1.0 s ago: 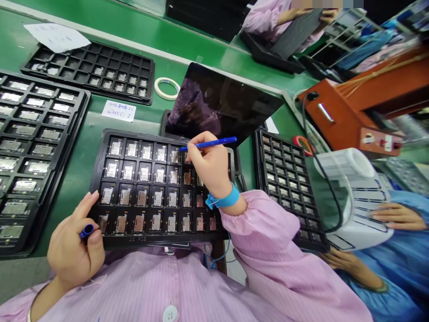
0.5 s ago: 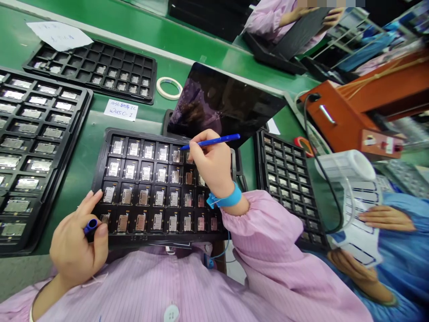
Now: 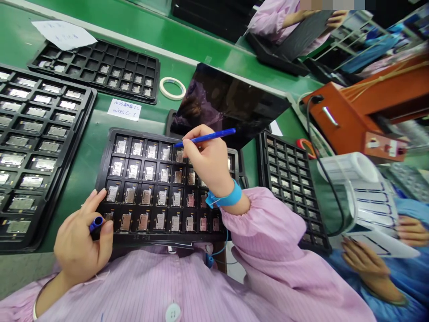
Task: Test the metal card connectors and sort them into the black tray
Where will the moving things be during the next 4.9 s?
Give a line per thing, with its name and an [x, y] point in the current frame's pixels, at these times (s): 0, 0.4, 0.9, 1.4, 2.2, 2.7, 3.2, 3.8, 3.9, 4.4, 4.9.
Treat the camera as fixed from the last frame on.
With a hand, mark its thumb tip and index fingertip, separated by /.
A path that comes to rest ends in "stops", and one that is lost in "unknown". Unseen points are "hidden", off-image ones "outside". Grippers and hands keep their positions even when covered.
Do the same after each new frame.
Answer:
blue marker pen: [206, 138] [198, 140] [182, 137] [167, 131] [144, 128] [144, 136] [139, 149] [156, 152] [156, 153] [176, 157] [198, 163]
blue pen cap: [97, 224] [97, 222] [100, 221] [104, 219] [105, 220] [106, 220] [105, 219] [105, 220] stops
right hand: [186, 140]/[186, 144] [180, 143]/[180, 146] [163, 140]/[164, 143] [149, 137]/[150, 139] [129, 133]/[129, 136] [126, 141]/[125, 147] [124, 154]/[123, 158] [140, 157]/[139, 163] [142, 157]/[140, 162] [158, 159]/[156, 164] [178, 163]/[175, 167]

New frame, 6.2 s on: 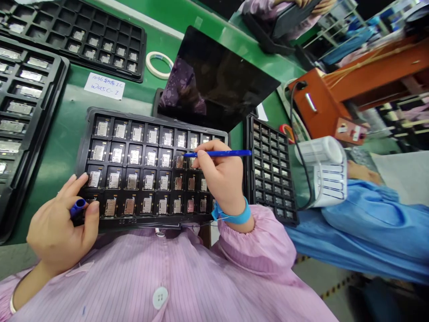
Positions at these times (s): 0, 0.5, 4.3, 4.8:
blue marker pen: [219, 154] [235, 156] [213, 200] [204, 200]
blue pen cap: [78, 207] [75, 207] [66, 205] [72, 206]
left hand: [96, 198]/[91, 189] [95, 198]/[86, 179] [87, 198]/[76, 181] [91, 199]/[82, 182]
right hand: [199, 152]/[196, 156] [217, 152]/[213, 156] [195, 188]/[194, 186] [182, 187]/[181, 186]

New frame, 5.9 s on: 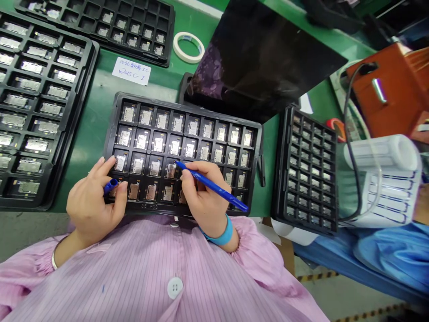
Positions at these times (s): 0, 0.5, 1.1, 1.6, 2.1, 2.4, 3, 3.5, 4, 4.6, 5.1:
blue marker pen: [211, 186] [190, 179] [171, 180] [162, 176] [149, 175] [169, 188] [143, 208] [163, 217] [169, 213] [184, 212] [207, 218]
blue pen cap: [111, 186] [113, 186] [115, 185] [117, 185] [115, 183] [107, 185] [88, 196] [93, 194] [90, 194] [87, 193] [82, 193]
left hand: [123, 182]/[119, 165] [125, 184]/[119, 182] [127, 184]/[119, 181] [128, 183]/[119, 182] [133, 182]/[117, 178] [119, 186]/[111, 180] [107, 189]/[93, 185] [112, 190]/[95, 184] [112, 191]/[95, 182] [113, 190]/[99, 181] [113, 191]/[102, 184]
right hand: [186, 172]/[185, 168] [168, 169]/[165, 168] [151, 170]/[146, 165] [145, 167]/[138, 162] [135, 169]/[126, 162] [150, 179]/[141, 167] [126, 198]/[119, 196] [143, 200]/[134, 200] [151, 199]/[145, 199] [166, 199]/[162, 198] [187, 203]/[184, 202]

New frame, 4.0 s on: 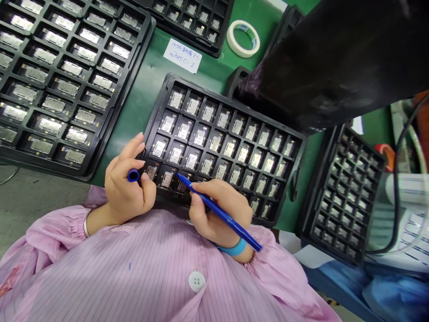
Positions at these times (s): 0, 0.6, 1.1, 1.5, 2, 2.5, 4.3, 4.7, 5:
blue marker pen: [219, 211] [232, 213] [254, 224] [274, 237] [269, 231] [286, 245] [314, 301] outside outside
blue pen cap: [133, 176] [131, 175] [133, 174] [134, 173] [140, 173] [143, 174] hidden [208, 220] [245, 241]
left hand: [148, 177]/[144, 165] [150, 176]/[147, 164] [150, 177]/[152, 168] [149, 179]/[148, 166] [145, 176]/[152, 162] [148, 178]/[151, 172] unknown
right hand: [195, 192]/[191, 192] [209, 195]/[207, 194] [228, 203]/[227, 202] [243, 212]/[244, 210] [244, 211]/[244, 210] [260, 220]/[262, 217] [283, 271]/[282, 267] outside/[345, 319] outside

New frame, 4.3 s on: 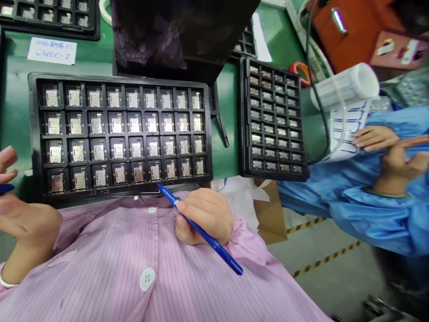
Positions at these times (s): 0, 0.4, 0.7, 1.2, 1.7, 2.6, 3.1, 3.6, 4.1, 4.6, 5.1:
blue marker pen: [199, 229] [236, 257] [266, 314] [255, 310] [241, 255] [244, 113] [244, 113] [244, 113] [244, 113] [244, 113] hidden
blue pen cap: hidden [92, 200] [153, 203] [169, 276] [177, 246] [242, 92] [242, 92] [242, 92] [242, 92] [242, 92] hidden
black tray full of metal connectors: [123, 136] [123, 136] [123, 136] [123, 136] [123, 136] [127, 143] [129, 150] [158, 152] [158, 155] [158, 172] [244, 153]
right hand: [182, 214]/[175, 211] [218, 245]/[207, 233] [230, 279]/[224, 293] [213, 316]/[198, 293] [232, 257]/[214, 241] [210, 148]/[210, 141] [233, 151]/[230, 140] [254, 159]/[248, 145] [258, 161]/[252, 147] [285, 166]/[259, 156] [379, 246]/[301, 183]

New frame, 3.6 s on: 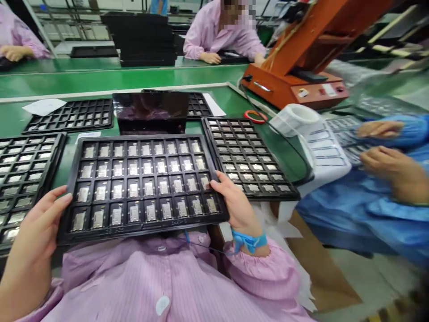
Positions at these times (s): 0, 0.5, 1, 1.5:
black tray full of metal connectors: [143, 184] [144, 188] [143, 197] [186, 175]
left hand: [80, 202]/[71, 187] [85, 192]/[86, 179] unknown
right hand: [208, 181]/[206, 173] [213, 182]/[211, 174] [228, 183]/[215, 180] [272, 220]/[232, 191]

